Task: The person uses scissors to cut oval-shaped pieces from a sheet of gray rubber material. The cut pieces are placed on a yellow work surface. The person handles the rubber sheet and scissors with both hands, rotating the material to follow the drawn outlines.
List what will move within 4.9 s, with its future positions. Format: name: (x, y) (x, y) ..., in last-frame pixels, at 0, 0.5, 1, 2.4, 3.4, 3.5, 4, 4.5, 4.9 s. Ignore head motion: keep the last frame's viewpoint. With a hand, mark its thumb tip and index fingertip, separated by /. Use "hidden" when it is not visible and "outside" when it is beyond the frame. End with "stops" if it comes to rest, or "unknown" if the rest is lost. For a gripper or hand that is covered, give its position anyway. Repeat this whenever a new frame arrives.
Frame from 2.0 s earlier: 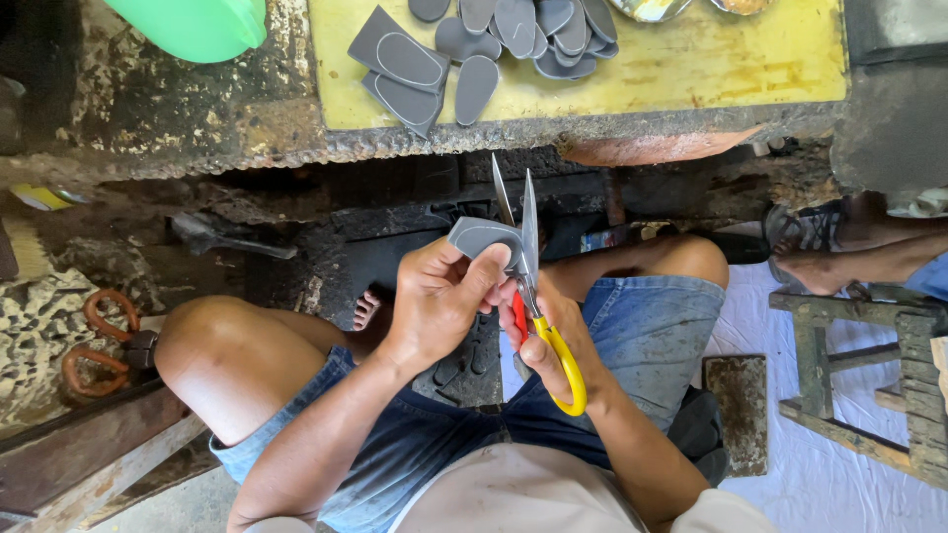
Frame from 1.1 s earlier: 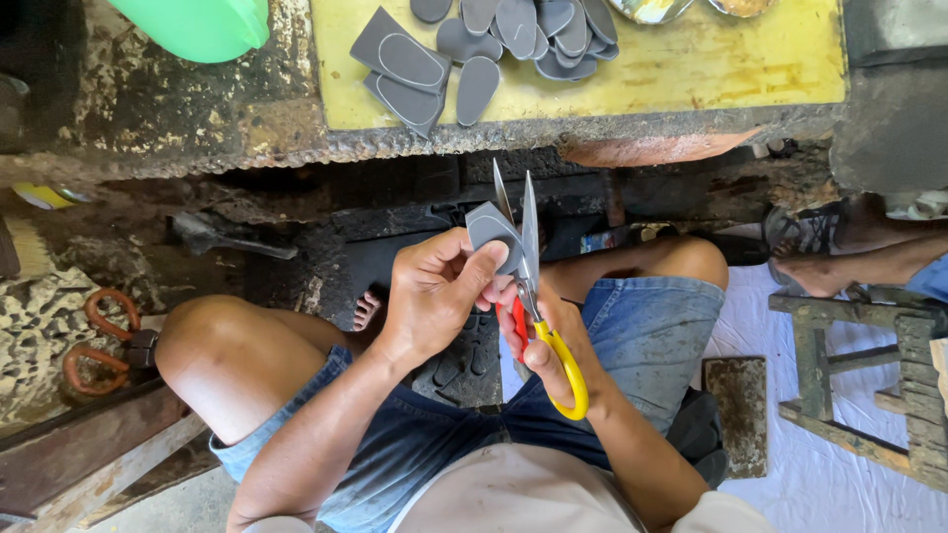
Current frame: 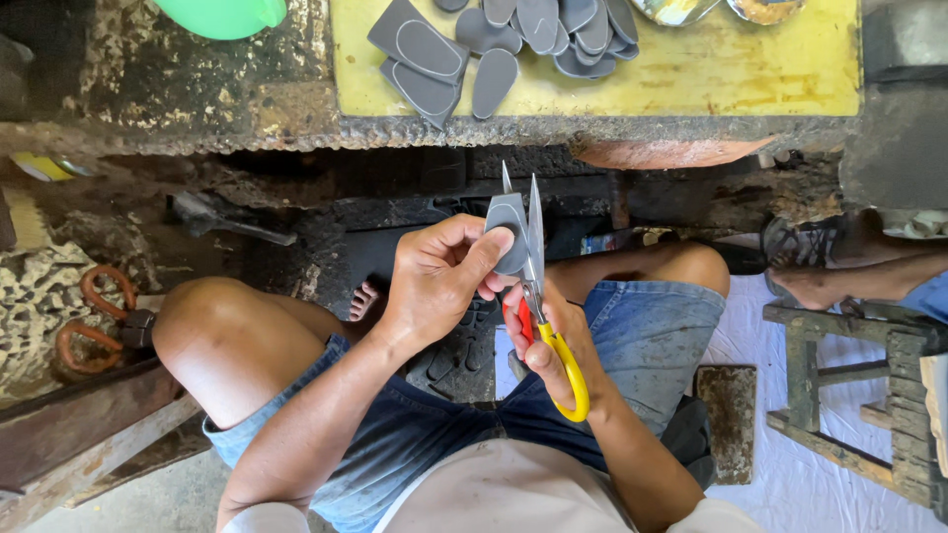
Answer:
scissors with red and yellow handles: (535, 308) (534, 312) (534, 309) (539, 296) (546, 288) (546, 288) (544, 294) (539, 301) (536, 304)
gray rubber piece with oval outline: (507, 234) (511, 239) (512, 247) (516, 246) (516, 249) (514, 250) (503, 245) (489, 237) (484, 233)
left hand: (508, 236)/(512, 245) (506, 245)/(510, 252) (510, 249)/(513, 251) (525, 252)/(531, 268) (533, 262)/(533, 274) (534, 261)/(534, 273) (509, 249)/(514, 258) (496, 236)/(499, 243) (493, 235)/(493, 244)
right hand: (532, 356)/(509, 306) (532, 353)/(509, 321) (525, 354)/(507, 307) (528, 341)/(516, 313) (537, 337)/(516, 292) (537, 339)/(514, 295) (541, 343)/(513, 302) (539, 349)/(511, 303) (527, 354)/(510, 311)

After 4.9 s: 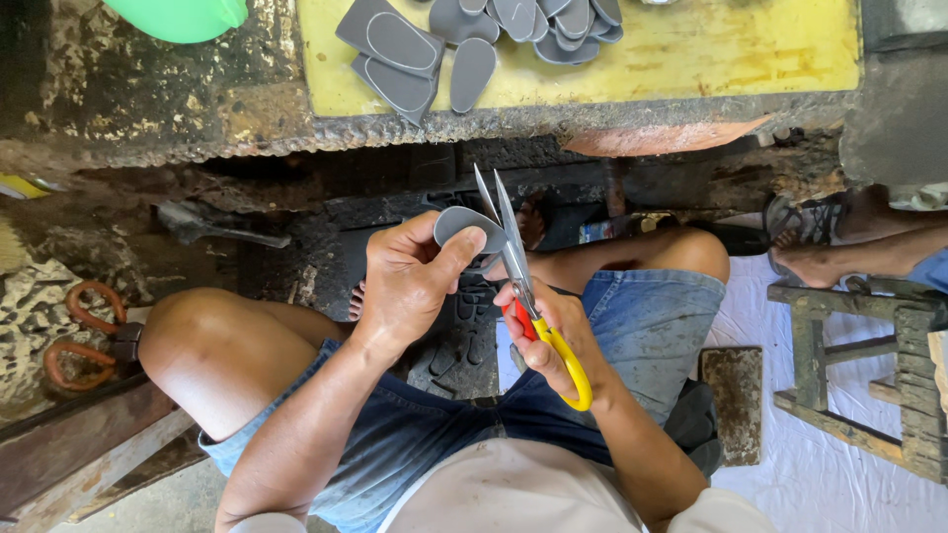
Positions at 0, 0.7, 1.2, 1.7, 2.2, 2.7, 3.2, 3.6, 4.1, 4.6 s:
scissors with red and yellow handles: (526, 301) (549, 286) (547, 290) (542, 289) (537, 330) (535, 345) (572, 324) (535, 313) stops
gray rubber piece with oval outline: (470, 230) (499, 186) (525, 12) stops
gray rubber piece with oval outline: (391, 37) (391, 37) (391, 37) (430, 108) (476, 255) (479, 275) (504, 189) (494, 214) (482, 219) (486, 223)
left hand: (476, 232)/(477, 242) (510, 200)/(495, 163) outside (425, 100)/(400, 84) (476, 261)/(475, 246) (481, 278)/(482, 272) (503, 200)/(487, 193) (500, 231)/(482, 221) (493, 230)/(487, 231) (481, 227)/(487, 238)
right hand: (516, 353)/(500, 308) (534, 310)/(529, 312) (544, 311)/(523, 293) (539, 307)/(517, 289) (531, 368)/(509, 323) (540, 352)/(522, 378) (565, 370)/(533, 318) (515, 369)/(507, 282) (504, 362)/(496, 298) (508, 349)/(504, 312)

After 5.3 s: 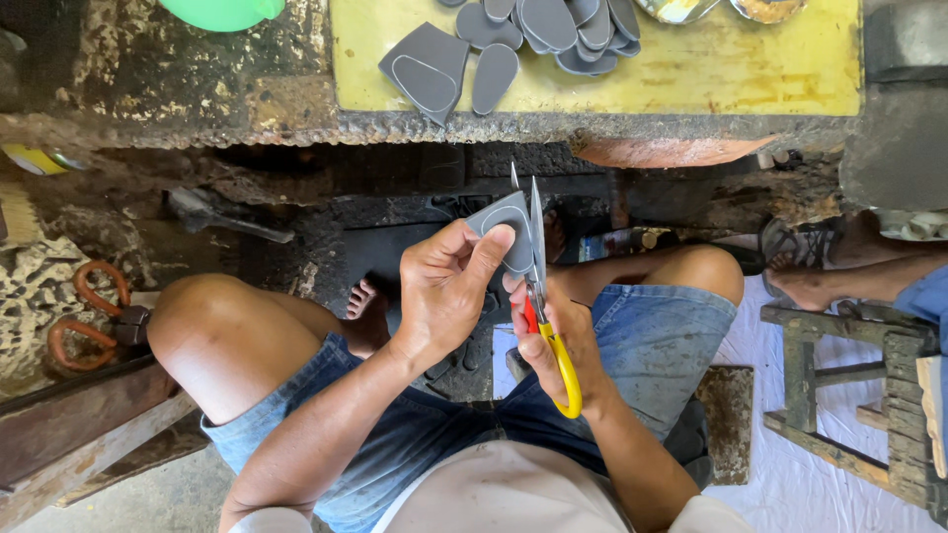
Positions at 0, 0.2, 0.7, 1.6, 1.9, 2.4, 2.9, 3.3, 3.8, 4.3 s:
gray rubber piece with oval outline: (504, 230) (502, 230) (510, 240) (511, 246) stops
left hand: (516, 233)/(522, 244) (515, 233)/(519, 247) (513, 242)/(516, 259) (518, 247)/(522, 274) (508, 244)/(516, 262) (517, 245)/(522, 271) (516, 239)/(520, 258) (523, 250)/(528, 277) (526, 248)/(519, 281) (521, 247)/(531, 262)
right hand: (517, 342)/(507, 304) (524, 342)/(511, 308) (524, 344)/(512, 311) (529, 345)/(509, 303) (523, 351)/(510, 315) (528, 341)/(513, 298) (531, 353)/(519, 329) (532, 348)/(514, 312) (525, 357)/(509, 306) (537, 359)/(515, 313)

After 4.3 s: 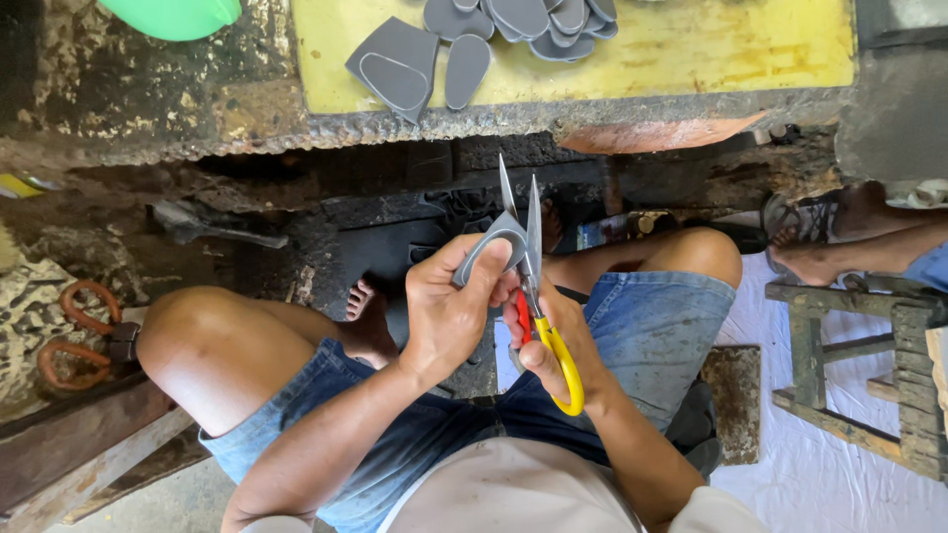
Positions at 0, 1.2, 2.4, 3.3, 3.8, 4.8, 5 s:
gray rubber piece with oval outline: (493, 249) (484, 245) (491, 240) (487, 230) (490, 231) (496, 240) (495, 242)
left hand: (504, 245)/(515, 260) (496, 246)/(504, 269) (501, 239)/(508, 258) (490, 232)/(501, 247) (494, 233)/(501, 241) (495, 241)/(501, 242) (495, 242)/(499, 244)
right hand: (525, 358)/(505, 311) (514, 361)/(505, 330) (518, 348)/(504, 317) (522, 355)/(511, 324) (525, 358)/(500, 320) stops

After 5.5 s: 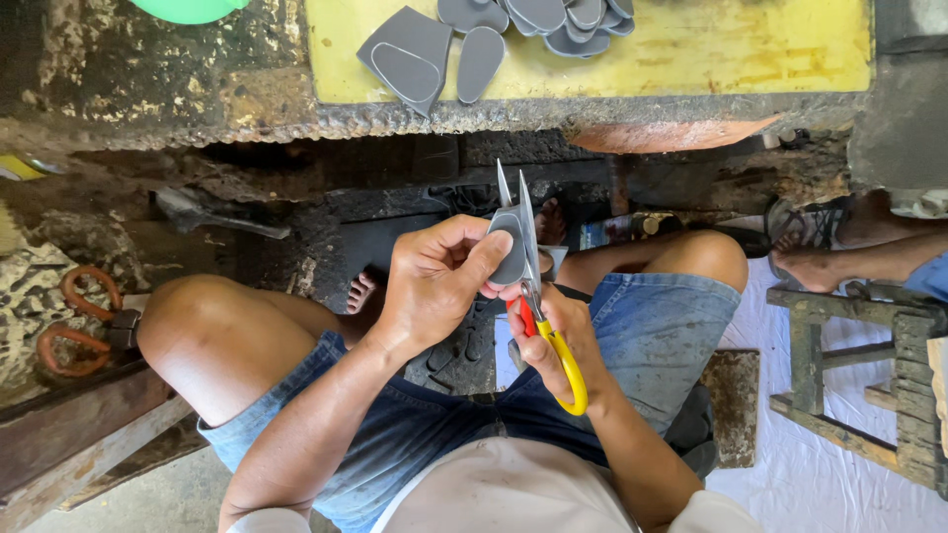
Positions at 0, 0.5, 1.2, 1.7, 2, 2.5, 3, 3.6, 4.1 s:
scissors with red and yellow handles: (533, 303) (531, 303) (539, 293) (538, 289) (533, 288) (540, 291) (541, 294) (536, 300) (570, 304)
gray rubber piece with oval outline: (505, 246) (506, 245) (516, 254) (507, 250) (505, 252) (504, 249) (497, 247) (486, 240) (475, 213)
left hand: (506, 240)/(511, 244) (506, 235)/(517, 250) (535, 265)/(528, 263) (520, 251)/(528, 257) (518, 254)/(527, 262) (523, 252)/(524, 263) (508, 244)/(512, 262) (507, 242)/(505, 260) (493, 214)/(506, 228)
right hand: (516, 337)/(505, 313) (514, 344)/(507, 316) (531, 343)/(520, 324) (519, 342)/(512, 305) (508, 345)/(505, 288) (519, 340)/(515, 314) (534, 350)/(510, 299) (533, 355)/(507, 299) (559, 331)/(543, 301)

